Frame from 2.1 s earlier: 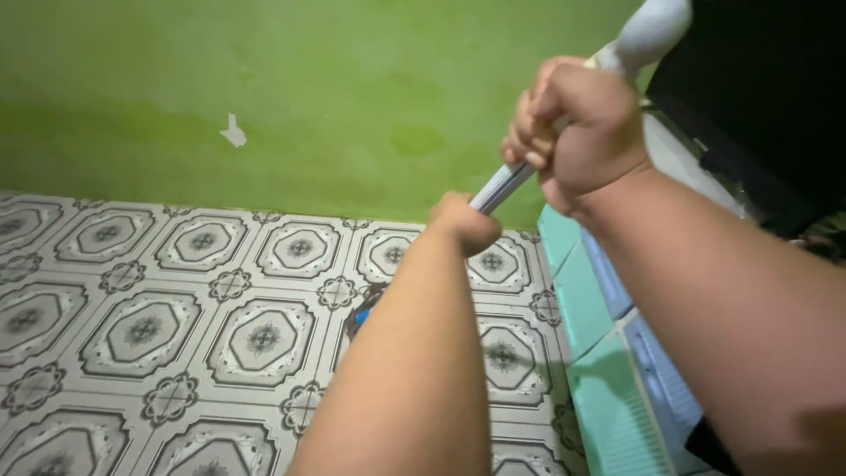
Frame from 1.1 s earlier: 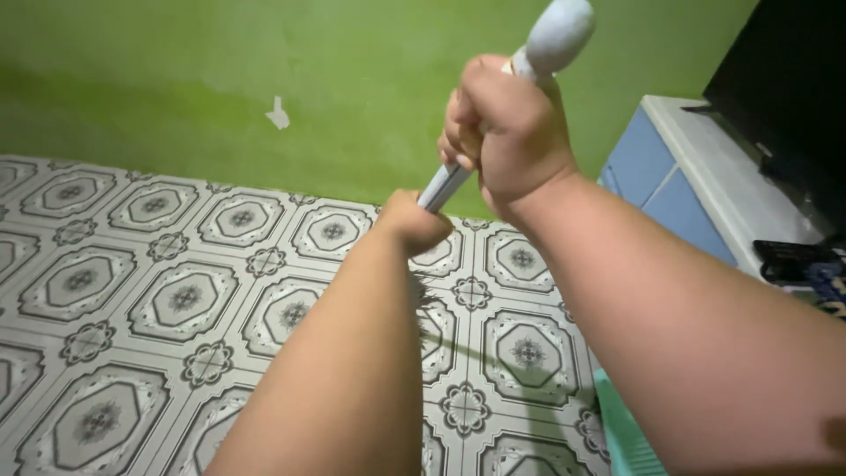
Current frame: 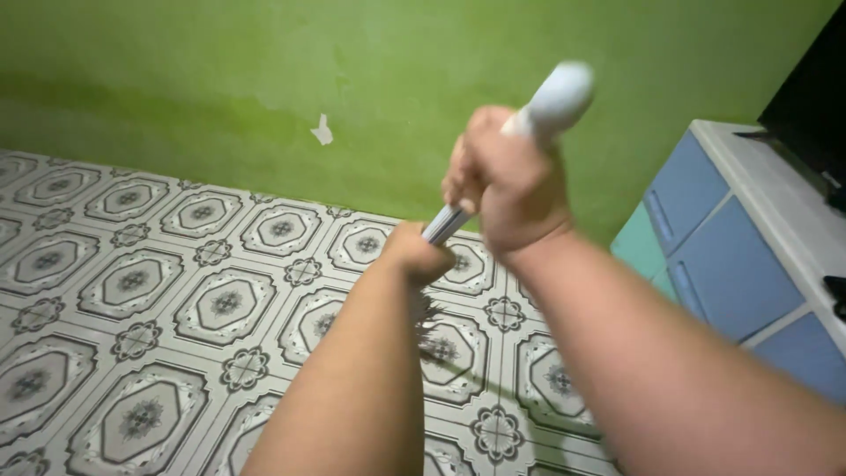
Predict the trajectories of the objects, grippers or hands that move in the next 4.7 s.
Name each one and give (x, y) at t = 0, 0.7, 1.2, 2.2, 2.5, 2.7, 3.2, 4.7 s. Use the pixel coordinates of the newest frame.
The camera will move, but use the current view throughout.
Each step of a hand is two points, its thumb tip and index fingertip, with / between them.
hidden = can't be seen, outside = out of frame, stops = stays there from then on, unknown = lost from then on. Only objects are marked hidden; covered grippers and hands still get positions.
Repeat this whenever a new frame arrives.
string mop with grey handle: (439, 229) (418, 219) (407, 215) (416, 226) (394, 223) (382, 229) (374, 217) (341, 222)
left hand: (446, 259)/(440, 255) (425, 252)/(422, 247) (415, 242)/(413, 239) (418, 261)/(411, 253) (396, 251)/(393, 251) (389, 255)/(384, 249) (380, 246)/(375, 242) (354, 251)/(347, 250)
right hand: (471, 121)/(478, 161) (439, 116)/(457, 144) (424, 98)/(432, 141) (457, 125)/(478, 149) (426, 121)/(439, 144) (396, 126)/(412, 159) (386, 112)/(404, 131) (329, 99)/(355, 129)

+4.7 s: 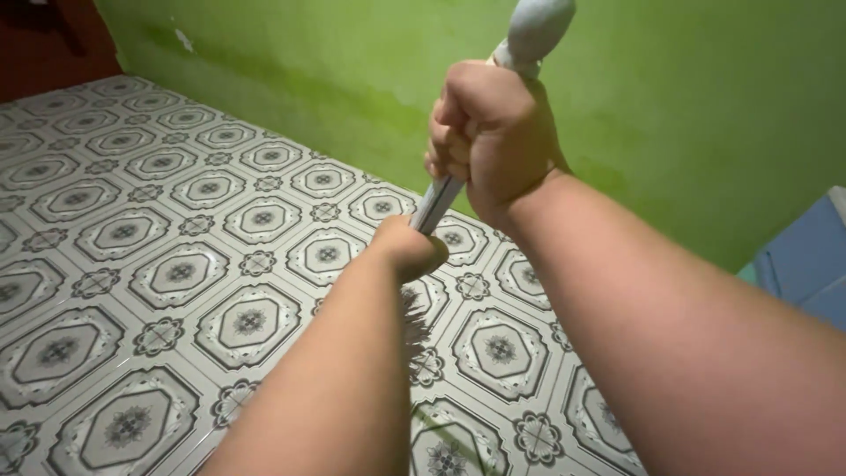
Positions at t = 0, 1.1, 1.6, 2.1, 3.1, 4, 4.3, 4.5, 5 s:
string mop with grey handle: (428, 217) (418, 225) (422, 243) (418, 242) (405, 247) (409, 249) (408, 256) (416, 250) (431, 226)
left hand: (432, 251)/(426, 248) (424, 258)/(418, 253) (422, 274)/(417, 265) (420, 276)/(414, 276) (408, 273)/(403, 273) (407, 276)/(401, 277) (407, 281)/(401, 281) (414, 276)/(406, 273) (436, 256)/(428, 251)
right hand: (450, 88)/(468, 123) (439, 98)/(467, 127) (460, 152)/(478, 173) (448, 119)/(465, 152) (435, 121)/(450, 153) (436, 122)/(453, 157) (431, 151)/(445, 183) (446, 142)/(459, 180) (454, 97)/(465, 122)

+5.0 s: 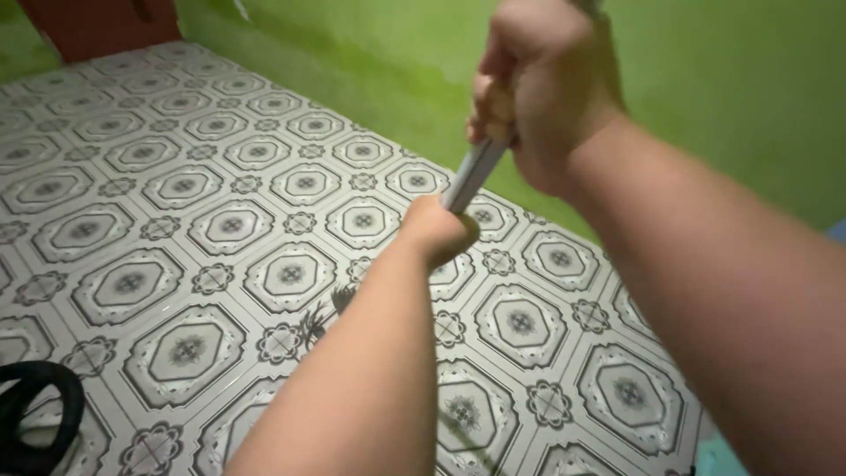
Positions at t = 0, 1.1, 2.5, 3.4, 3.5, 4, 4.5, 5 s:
string mop with grey handle: (461, 194) (542, 200) (527, 230) (523, 229) (531, 231) (528, 234) (523, 228) (539, 223)
left hand: (466, 230)/(459, 225) (542, 241)/(535, 237) (525, 266)/(523, 262) (521, 263)/(516, 259) (522, 259)/(518, 253) (525, 263)/(517, 255) (524, 255)/(520, 252) (530, 257)/(521, 246)
right hand: (497, 44)/(506, 73) (605, 47)/(612, 83) (585, 63)/(591, 112) (578, 81)/(579, 122) (596, 84)/(594, 130) (591, 87)/(597, 132) (582, 78)/(582, 131) (614, 71)/(618, 111)

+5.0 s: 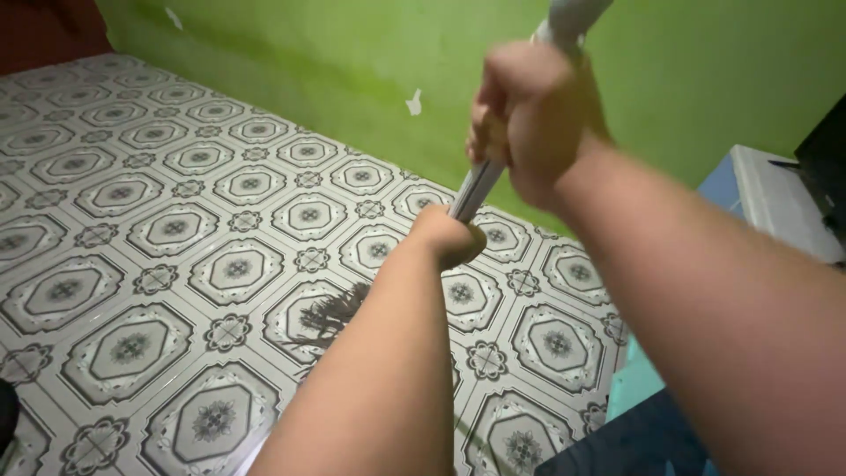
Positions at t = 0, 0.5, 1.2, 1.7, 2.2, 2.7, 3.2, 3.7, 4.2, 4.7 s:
string mop with grey handle: (467, 205) (475, 208) (449, 240) (457, 231) (464, 230) (491, 232) (454, 254) (428, 250) (417, 248) (403, 237)
left hand: (470, 240)/(463, 232) (477, 243)/(473, 243) (464, 275)/(457, 277) (465, 260)/(465, 260) (474, 267)/(469, 268) (498, 260)/(494, 266) (470, 282)/(457, 274) (439, 282)/(433, 286) (430, 278)/(422, 272) (417, 269)/(411, 274)
right hand: (491, 72)/(498, 103) (507, 64)/(512, 97) (435, 84)/(454, 113) (464, 85)/(472, 126) (461, 81)/(475, 107) (514, 66)/(528, 103) (455, 89)/(483, 127) (451, 65)/(453, 113) (413, 92)/(433, 122) (421, 55)/(459, 105)

